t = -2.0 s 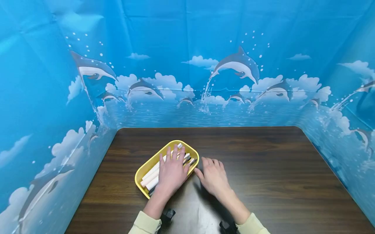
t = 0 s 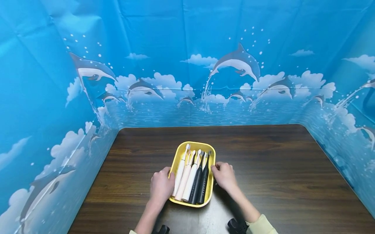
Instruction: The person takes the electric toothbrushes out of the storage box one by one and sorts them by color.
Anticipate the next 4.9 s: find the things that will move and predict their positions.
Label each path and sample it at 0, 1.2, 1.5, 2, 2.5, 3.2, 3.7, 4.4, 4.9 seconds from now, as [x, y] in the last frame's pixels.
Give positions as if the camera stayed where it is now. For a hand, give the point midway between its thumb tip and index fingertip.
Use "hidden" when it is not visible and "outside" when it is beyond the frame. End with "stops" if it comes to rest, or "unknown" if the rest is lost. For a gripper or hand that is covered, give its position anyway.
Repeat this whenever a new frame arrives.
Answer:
yellow storage box: [193, 174] [200, 170] stops
black electric toothbrush: [203, 180] [213, 183] [212, 181] [210, 177] [207, 172] [209, 162] [229, 137] stops
black electric toothbrush: [197, 179] [204, 174] stops
white electric toothbrush: [191, 178] [199, 174] stops
left hand: [167, 171] [176, 172] [175, 170] [175, 166] stops
right hand: [209, 170] [204, 150] [202, 152] [202, 155] [199, 167] [202, 158] [224, 135] [226, 136] [227, 136]

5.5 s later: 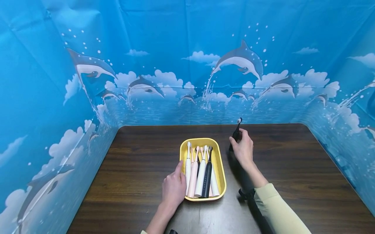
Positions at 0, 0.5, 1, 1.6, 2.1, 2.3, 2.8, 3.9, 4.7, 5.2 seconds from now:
black electric toothbrush: [207, 175] [207, 175] [207, 175] [207, 175] [206, 175] [206, 175] [207, 174] [206, 172] [209, 170] [220, 152]
right hand: [230, 133] [236, 129] [218, 132] [207, 143] [204, 150] [203, 152] [204, 151] [196, 163] [201, 164] [214, 148]

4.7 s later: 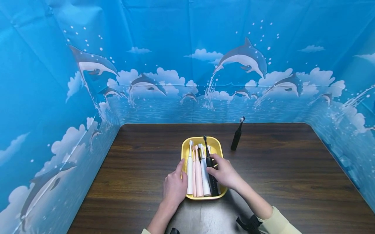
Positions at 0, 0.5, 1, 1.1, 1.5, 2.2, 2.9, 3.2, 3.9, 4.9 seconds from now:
black electric toothbrush: [211, 170] [223, 152] [244, 142] [246, 142] [245, 141] [244, 139] stops
right hand: [203, 163] [217, 147] [237, 138] [240, 138] [241, 138] [240, 135] [243, 134] [242, 132] [206, 145] [200, 150]

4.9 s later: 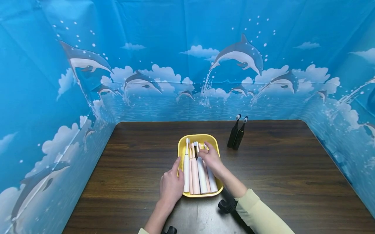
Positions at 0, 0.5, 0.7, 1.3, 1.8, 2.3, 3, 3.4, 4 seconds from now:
white electric toothbrush: [201, 170] [200, 169] [200, 168] [199, 168] [203, 165] [214, 158] [229, 152] [243, 149] [267, 142]
right hand: [197, 148] [196, 150] [193, 153] [191, 162] [197, 160] [208, 153] [224, 145] [239, 143] [264, 138]

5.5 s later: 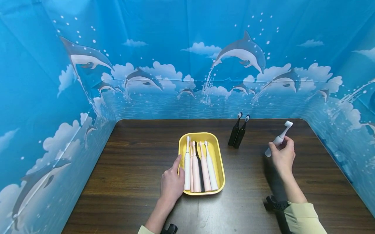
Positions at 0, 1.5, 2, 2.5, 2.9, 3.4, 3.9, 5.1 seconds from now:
white electric toothbrush: [210, 168] [210, 168] [208, 168] [208, 166] [206, 164] [205, 162] [204, 164] [211, 160]
right hand: [274, 139] [206, 142] [201, 150] [200, 151] [199, 153] [198, 155] [194, 160] [203, 156]

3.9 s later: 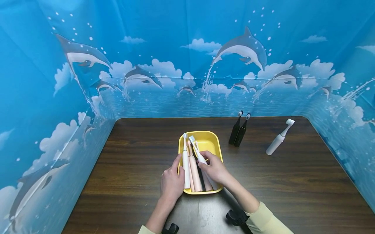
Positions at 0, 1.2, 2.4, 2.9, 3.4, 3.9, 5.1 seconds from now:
white electric toothbrush: [204, 164] [212, 160] [231, 150] [235, 149] [239, 148] [249, 146] [278, 150]
right hand: [194, 160] [204, 156] [225, 145] [229, 145] [233, 143] [244, 142] [274, 146]

